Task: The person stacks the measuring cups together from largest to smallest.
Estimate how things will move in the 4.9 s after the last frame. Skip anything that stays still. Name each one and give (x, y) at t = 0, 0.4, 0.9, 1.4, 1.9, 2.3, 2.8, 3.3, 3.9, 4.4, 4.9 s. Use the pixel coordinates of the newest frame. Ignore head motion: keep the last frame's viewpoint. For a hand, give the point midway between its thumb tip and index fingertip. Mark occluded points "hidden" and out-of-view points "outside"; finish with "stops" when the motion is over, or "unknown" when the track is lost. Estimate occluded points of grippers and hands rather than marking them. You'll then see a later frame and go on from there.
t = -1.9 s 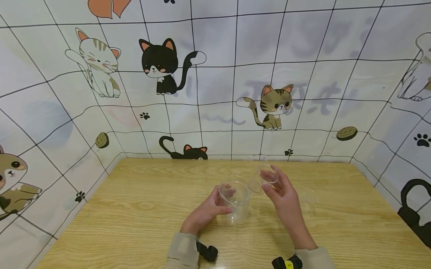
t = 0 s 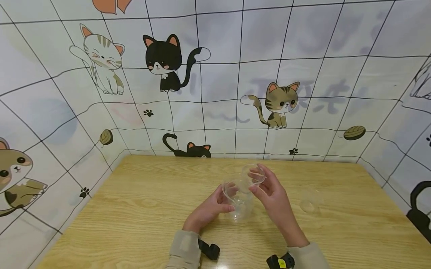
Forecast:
medium clear plastic measuring cup: (251, 179) (248, 181) (247, 183) (244, 186) (243, 187) (242, 188) (242, 188) (242, 189) (240, 190) stops
right hand: (257, 176) (254, 179) (254, 179) (250, 183) (249, 183) (247, 184) (248, 185) (248, 185) (247, 186) (245, 187) (243, 187)

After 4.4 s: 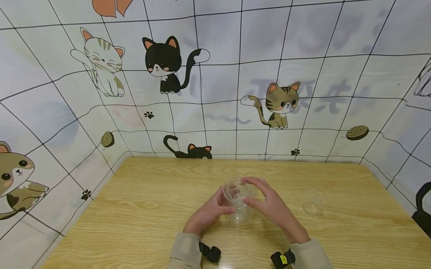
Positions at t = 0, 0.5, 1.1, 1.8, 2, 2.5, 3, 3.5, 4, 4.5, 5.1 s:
right hand: (245, 189) (243, 189) (242, 190) (241, 190) (242, 190) (243, 191) (242, 194) stops

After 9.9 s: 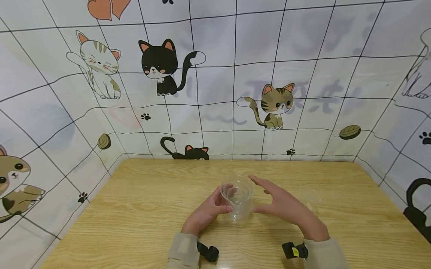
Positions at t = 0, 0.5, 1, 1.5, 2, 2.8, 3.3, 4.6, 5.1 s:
small clear plastic measuring cup: (310, 200) (310, 200) (310, 200) (310, 200) (306, 199) (299, 197) (292, 198) stops
right hand: (254, 192) (284, 177) (308, 175) (315, 180) (308, 184) (296, 185) (288, 188) (293, 193) (294, 193)

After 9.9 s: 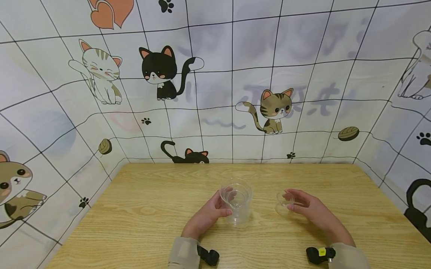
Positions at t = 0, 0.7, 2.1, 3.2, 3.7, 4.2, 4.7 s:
small clear plastic measuring cup: (284, 203) (281, 200) (278, 187) (268, 182) (261, 181) (255, 182) (249, 185)
right hand: (289, 197) (287, 195) (282, 186) (273, 180) (265, 179) (260, 180) (255, 183)

